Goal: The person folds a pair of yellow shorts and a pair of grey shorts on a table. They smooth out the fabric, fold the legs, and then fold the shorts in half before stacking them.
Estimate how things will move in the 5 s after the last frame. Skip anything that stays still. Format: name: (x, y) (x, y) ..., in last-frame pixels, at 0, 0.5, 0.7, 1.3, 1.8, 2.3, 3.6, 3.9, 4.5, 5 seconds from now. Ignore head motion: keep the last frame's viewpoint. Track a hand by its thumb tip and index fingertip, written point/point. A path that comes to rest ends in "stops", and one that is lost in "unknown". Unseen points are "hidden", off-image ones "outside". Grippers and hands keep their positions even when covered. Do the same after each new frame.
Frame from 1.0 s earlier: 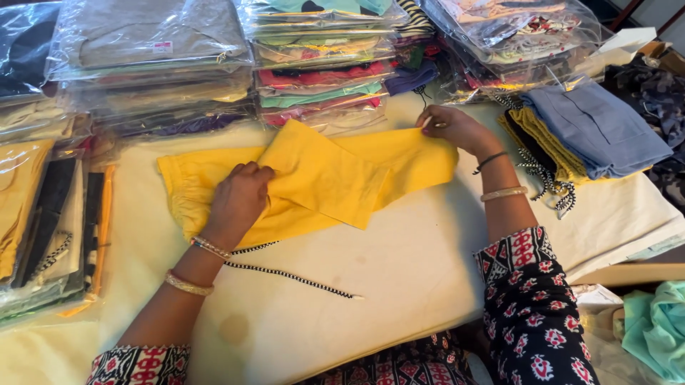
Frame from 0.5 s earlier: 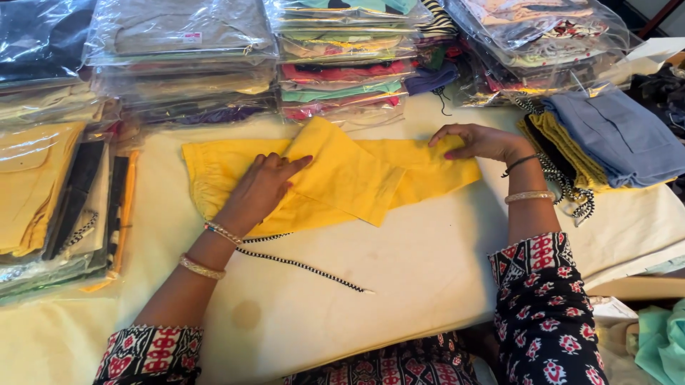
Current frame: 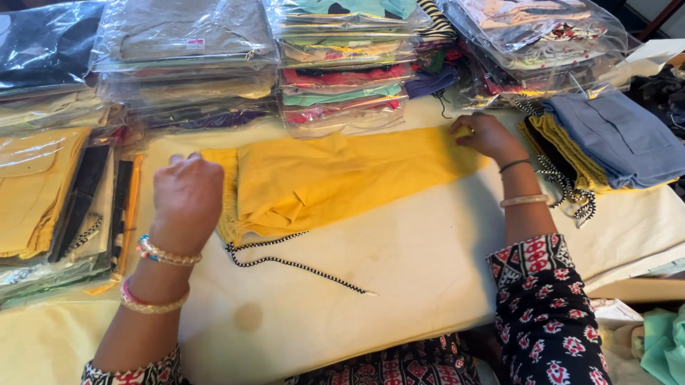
left hand: (209, 184)/(212, 188) (327, 215)/(337, 200) (326, 218)/(332, 206) (284, 184)/(292, 165) (266, 169)/(278, 153) (229, 148)/(235, 143) (298, 191)/(281, 155) (295, 192)/(275, 157) (323, 221)/(327, 182) (244, 170)/(208, 145)
right hand: (457, 144)/(453, 130) (345, 190)/(334, 162) (395, 151)/(395, 124) (410, 142)/(400, 132) (367, 146)/(351, 146) (372, 141)/(343, 140) (453, 132)/(457, 109) (452, 131)/(463, 112) (393, 150)/(395, 138) (393, 149)/(396, 139)

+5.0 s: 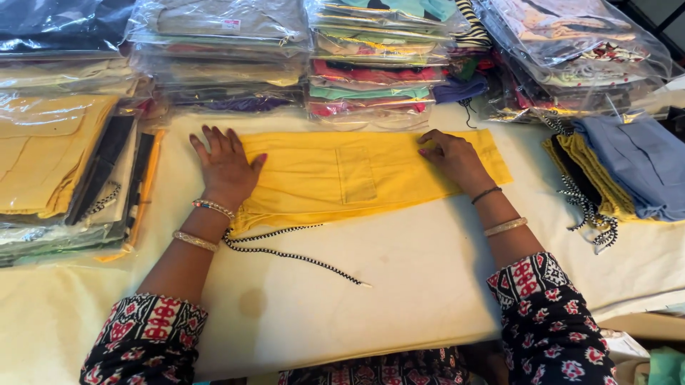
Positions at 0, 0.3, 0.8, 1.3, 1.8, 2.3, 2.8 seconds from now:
yellow shorts with striped drawstring: (356, 174) (359, 176) (356, 172) (351, 170) (340, 172) (340, 165) (350, 164)
left hand: (267, 157)/(235, 129) (336, 195)/(330, 155) (280, 175)/(263, 139) (229, 236)/(220, 215) (219, 178)/(223, 169) (241, 198)/(233, 170) (239, 192)/(233, 190)
right hand: (419, 153)/(423, 143) (400, 162)/(403, 147) (446, 147)/(453, 133) (447, 146)/(452, 134) (323, 168)/(316, 163) (254, 172)/(255, 181) (289, 120)/(293, 127)

